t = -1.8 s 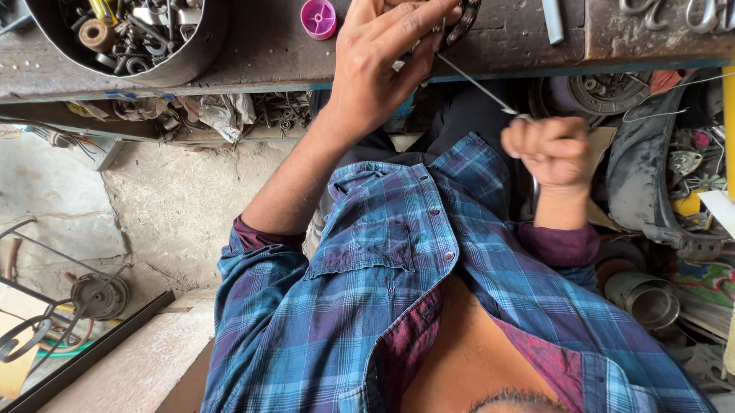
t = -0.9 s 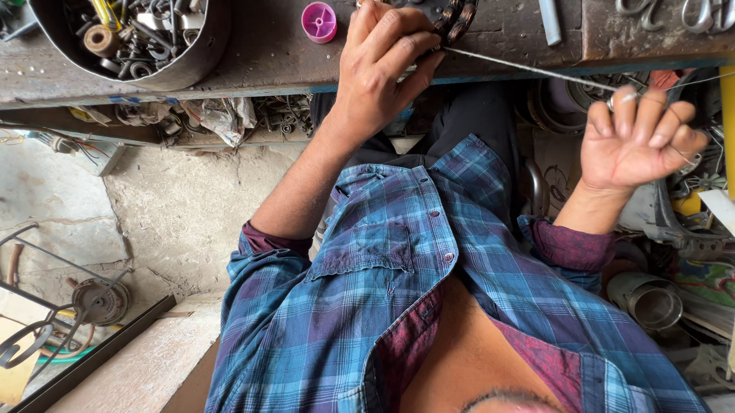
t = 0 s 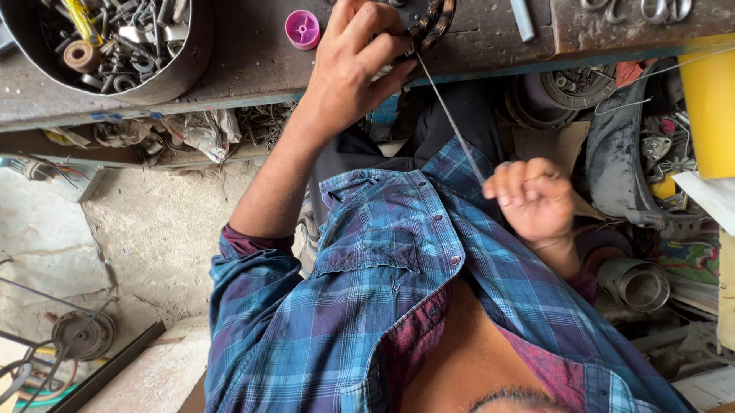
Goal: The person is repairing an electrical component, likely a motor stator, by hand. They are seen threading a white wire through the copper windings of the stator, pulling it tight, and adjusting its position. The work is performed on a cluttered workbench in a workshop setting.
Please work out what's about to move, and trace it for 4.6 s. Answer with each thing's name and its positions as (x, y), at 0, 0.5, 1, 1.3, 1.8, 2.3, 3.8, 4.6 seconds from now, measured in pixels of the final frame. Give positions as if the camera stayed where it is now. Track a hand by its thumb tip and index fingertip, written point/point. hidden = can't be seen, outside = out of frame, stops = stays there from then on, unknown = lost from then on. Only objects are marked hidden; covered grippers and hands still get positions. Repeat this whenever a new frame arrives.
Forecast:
white binding string: (450, 119) (416, 106) (443, 121) (436, 111) (423, 94) (419, 86) (439, 112) (436, 84)
thin copper wire needle: hidden hidden hidden hidden hidden (434, 123) (431, 91) (469, 10)
left hand: (405, 63)/(407, 38) (402, 67)/(393, 45) (397, 69)/(394, 39) (434, 96)/(432, 78) (435, 147)/(431, 136) (426, 127)/(427, 116) (425, 99)/(417, 98) (415, 75)/(420, 87)
right hand: (535, 178)/(538, 194) (421, 156)/(427, 167) (531, 158)/(531, 182) (460, 148)/(449, 147) (441, 144)/(439, 138) (444, 121)/(439, 112) (443, 80)/(449, 77) outside

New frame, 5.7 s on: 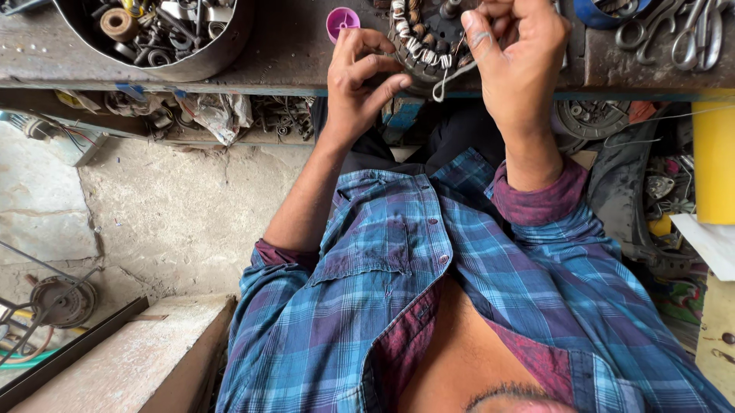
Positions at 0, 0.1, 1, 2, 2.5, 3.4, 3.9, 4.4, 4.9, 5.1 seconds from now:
white binding string: (449, 80) (453, 79) (444, 85) (460, 77) (475, 92) (468, 132) (481, 134) (458, 83) (459, 87) (446, 87)
thin copper wire needle: (501, 29) (499, 26) (464, 51) (466, 52) (467, 52) (438, 73) (464, 64) (494, 54) (489, 43) (458, 40)
left hand: (414, 85)/(398, 70) (417, 90)/(398, 71) (414, 83)/(397, 74) (413, 83)/(397, 76) (439, 91)/(442, 107) (424, 89)/(426, 89) (437, 72)/(439, 53) (432, 72)/(437, 54) (431, 75)/(436, 53) (414, 74)/(407, 42)
right hand: (467, 16)/(482, 17) (467, 16)/(480, 13) (471, 24)/(487, 18) outside/(505, 1) (484, 30)/(499, 26) (479, 138)/(489, 130) (497, 105)/(505, 98) (472, 19)/(484, 15) (467, 12)/(478, 14) (460, 10)/(468, 17)

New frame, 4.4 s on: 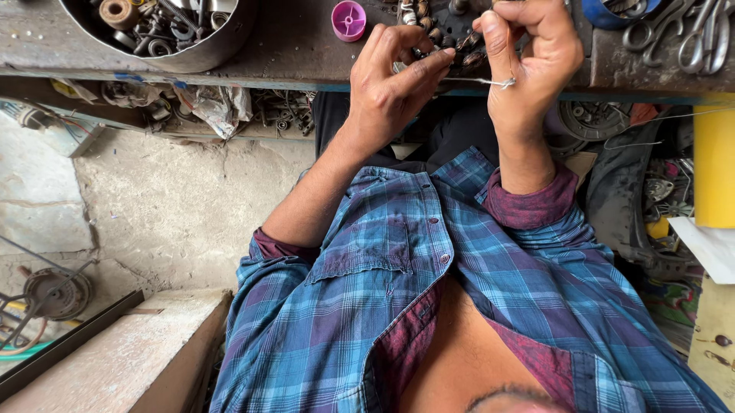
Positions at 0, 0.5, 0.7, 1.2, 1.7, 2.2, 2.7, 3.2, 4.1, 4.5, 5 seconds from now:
white binding string: (471, 80) (471, 84) (459, 84) (458, 79) (452, 80) (454, 89) (463, 110) (480, 105) (452, 68) (455, 88) (437, 114)
thin copper wire needle: (509, 52) (504, 40) (473, 36) (478, 55) (466, 64) (470, 68) (470, 67) hidden hidden hidden hidden
left hand: (445, 68)/(451, 49) (443, 71)/(450, 48) (426, 69)/(422, 36) (355, 22)/outside (357, 22)/outside (380, 51)/(367, 27) (467, 160)/(473, 97) (462, 116)/(482, 81) (443, 87)/(462, 32) (476, 38)/(522, 6) (459, 66)/(488, 42)
right hand: (489, 14)/(501, 11) (483, 7)/(495, 10) (477, 5)/(484, 12) (479, 23)/(483, 19) (460, 51)/(463, 39) (478, 83)/(478, 76) (440, 102)/(432, 88) (445, 101)/(439, 104) (446, 130)/(450, 138) (437, 163)/(442, 165) (442, 168)/(444, 167)

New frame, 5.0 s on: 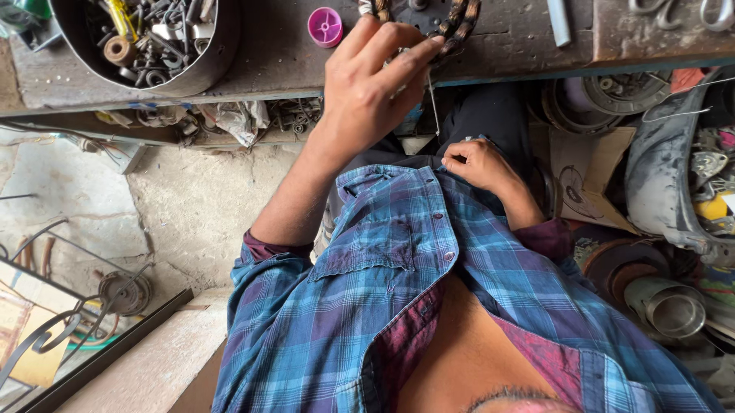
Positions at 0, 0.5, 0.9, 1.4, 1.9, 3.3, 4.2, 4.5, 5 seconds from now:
white binding string: (434, 106) (429, 111) (498, 79) (488, 102) (496, 114) (440, 101) (431, 106) (433, 107) (429, 101)
thin copper wire needle: hidden hidden (582, 112) (599, 175) (576, 178) hidden hidden hidden hidden
left hand: (420, 63)/(438, 37) (418, 71)/(429, 36) (421, 66)/(434, 34) (426, 62)/(436, 42) (428, 66)/(420, 39) (450, 173)/(436, 160) (446, 177)/(454, 156) (440, 167)/(441, 153) (441, 152)/(439, 137)
right hand: (444, 161)/(447, 160) (446, 165)/(448, 164) (591, 216)/(567, 199) (641, 275)/(585, 252) (690, 239)/(649, 240) (449, 171)/(450, 160) (443, 164)/(445, 152) (441, 165)/(445, 154) (439, 164)/(440, 156)

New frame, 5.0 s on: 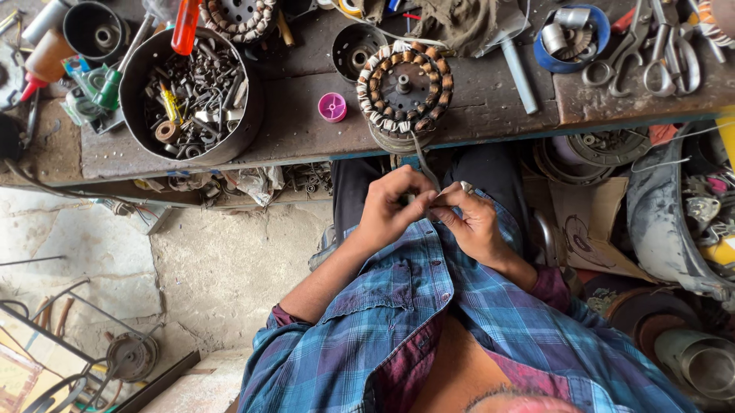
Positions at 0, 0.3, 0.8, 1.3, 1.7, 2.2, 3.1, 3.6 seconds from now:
white binding string: (421, 158) (415, 153) (410, 145) (443, 181) (431, 188) (422, 154) (407, 130) (427, 156)
thin copper wire needle: hidden hidden (428, 189) (440, 184) (438, 174) (439, 173) (421, 87) (424, 103)
left hand: (434, 200)/(431, 187) (433, 207)/(444, 198) (415, 173)/(414, 168) (429, 180)/(432, 175) (424, 177)/(423, 189) (427, 177)/(428, 183) (331, 99)/(322, 106) (337, 103)/(326, 111)
right hand: (435, 210)/(435, 203) (440, 213)/(436, 209) (456, 204)/(444, 205) (461, 187)/(469, 183) (455, 185)/(463, 180) (448, 176)/(456, 170) (431, 78)/(434, 75) (432, 84)/(435, 78)

